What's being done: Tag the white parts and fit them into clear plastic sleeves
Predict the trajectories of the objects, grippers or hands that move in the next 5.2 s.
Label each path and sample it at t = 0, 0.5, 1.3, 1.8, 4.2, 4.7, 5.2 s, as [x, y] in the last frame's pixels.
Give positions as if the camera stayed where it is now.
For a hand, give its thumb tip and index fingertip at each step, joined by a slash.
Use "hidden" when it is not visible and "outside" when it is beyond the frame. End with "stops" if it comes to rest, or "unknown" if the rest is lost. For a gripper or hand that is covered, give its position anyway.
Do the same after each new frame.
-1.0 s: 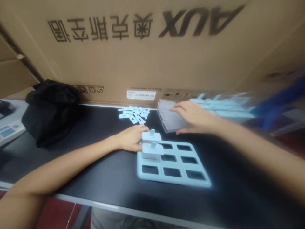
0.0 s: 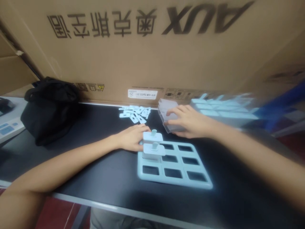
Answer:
clear plastic sleeve: [152, 142] [152, 142] [152, 135] [169, 136] [165, 139] [163, 122] [145, 109]
light blue popsicle stick lid: [153, 136] [153, 136] [156, 129] [164, 129] [157, 133] [155, 120] [139, 109]
left hand: [151, 148]/[150, 142] [151, 149]/[149, 142] [146, 146]/[153, 137] [146, 122]/[150, 119] unknown
right hand: [173, 130]/[166, 125] [157, 148]/[159, 147] [155, 142]/[158, 141] [164, 139]/[171, 136] [159, 140]/[155, 129] [154, 128]/[153, 114] [140, 113]/[142, 104]

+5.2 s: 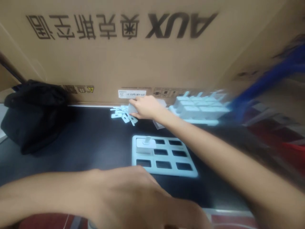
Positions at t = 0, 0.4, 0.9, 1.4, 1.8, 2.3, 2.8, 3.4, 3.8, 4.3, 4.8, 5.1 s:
clear plastic sleeve: [135, 109] [144, 101] [163, 106] [160, 107] [159, 109] [159, 109] [159, 109] [159, 109] [159, 109] hidden hidden hidden
clear plastic sleeve: [145, 151] [145, 151] [145, 151] [145, 151] [145, 151] [145, 151] [146, 150] [146, 150] [143, 153] [153, 114] [140, 107] [138, 107]
light blue popsicle stick lid: [146, 142] [146, 142] [146, 142] [146, 142] [146, 142] [146, 142] [146, 142] [148, 142] [145, 144] [155, 101] [134, 107] [133, 107]
right hand: [131, 113]/[132, 105] [140, 107]/[141, 95] [167, 113]/[164, 101] [160, 113]/[160, 105] [161, 112]/[161, 107] [153, 153]/[144, 133] [141, 152]/[147, 152] [140, 153]/[143, 153] [139, 154]/[143, 154] [148, 114]/[148, 112] [136, 108]/[139, 103] [129, 109]/[138, 107]

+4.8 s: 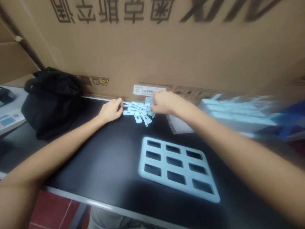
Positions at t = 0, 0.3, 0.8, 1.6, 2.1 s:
clear plastic sleeve: [156, 105] [155, 105] [171, 98] [180, 111] [180, 112]
light blue popsicle stick lid: [150, 104] [148, 104] [153, 112] stops
right hand: [151, 106]/[155, 101] [144, 105]/[153, 105] [164, 104]/[163, 90] [187, 128]/[182, 117] [184, 166]/[175, 160]

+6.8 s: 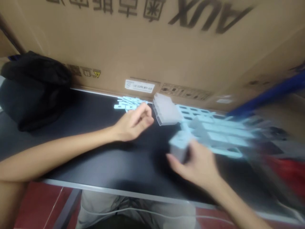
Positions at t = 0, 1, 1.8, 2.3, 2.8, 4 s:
clear plastic sleeve: [179, 151] [153, 134] [145, 139] [146, 140] [146, 140] [132, 114]
light blue popsicle stick lid: [181, 139] [150, 126] [132, 115] [118, 103] [122, 105] hidden
left hand: [153, 120]/[147, 120] [130, 105]/[131, 103] [139, 118]/[137, 114] [124, 107]/[117, 105] [126, 111]/[126, 106] [131, 115]/[129, 108]
right hand: [173, 154]/[178, 145] [145, 140]/[154, 136] [140, 147]/[147, 141] [141, 149]/[150, 143] [141, 149]/[150, 143] [142, 143]/[146, 133]

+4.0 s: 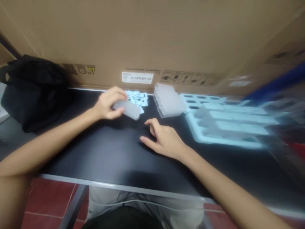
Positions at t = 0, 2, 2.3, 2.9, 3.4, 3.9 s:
clear plastic sleeve: [128, 109] [100, 92] [104, 91] stops
clear plastic sleeve: hidden hidden [175, 141] [151, 131] [149, 136] [143, 140]
light blue popsicle stick lid: hidden hidden [174, 128] [146, 122] [141, 127] [136, 131]
left hand: [127, 110]/[126, 103] [111, 98]/[114, 97] [139, 109]/[142, 105] [130, 94]/[132, 94] [145, 142]/[144, 125] [134, 146]/[138, 128]

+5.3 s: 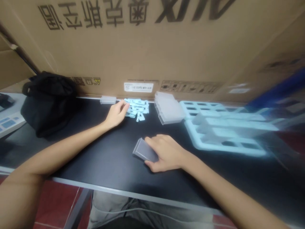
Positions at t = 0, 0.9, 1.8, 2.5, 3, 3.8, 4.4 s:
clear plastic sleeve: [145, 151] [99, 107] [107, 105] stops
clear popsicle mold with blue lid: [215, 135] [215, 135] [215, 135] [215, 135] [215, 135] [223, 142] [235, 152]
left hand: [129, 105]/[126, 110] [95, 108]/[96, 103] [103, 111]/[102, 106] [93, 103]/[94, 100] [93, 102]/[94, 101] [97, 106]/[100, 100] [100, 106]/[101, 103]
right hand: [146, 163]/[148, 149] [144, 146]/[144, 140] [143, 146]/[145, 142] unknown

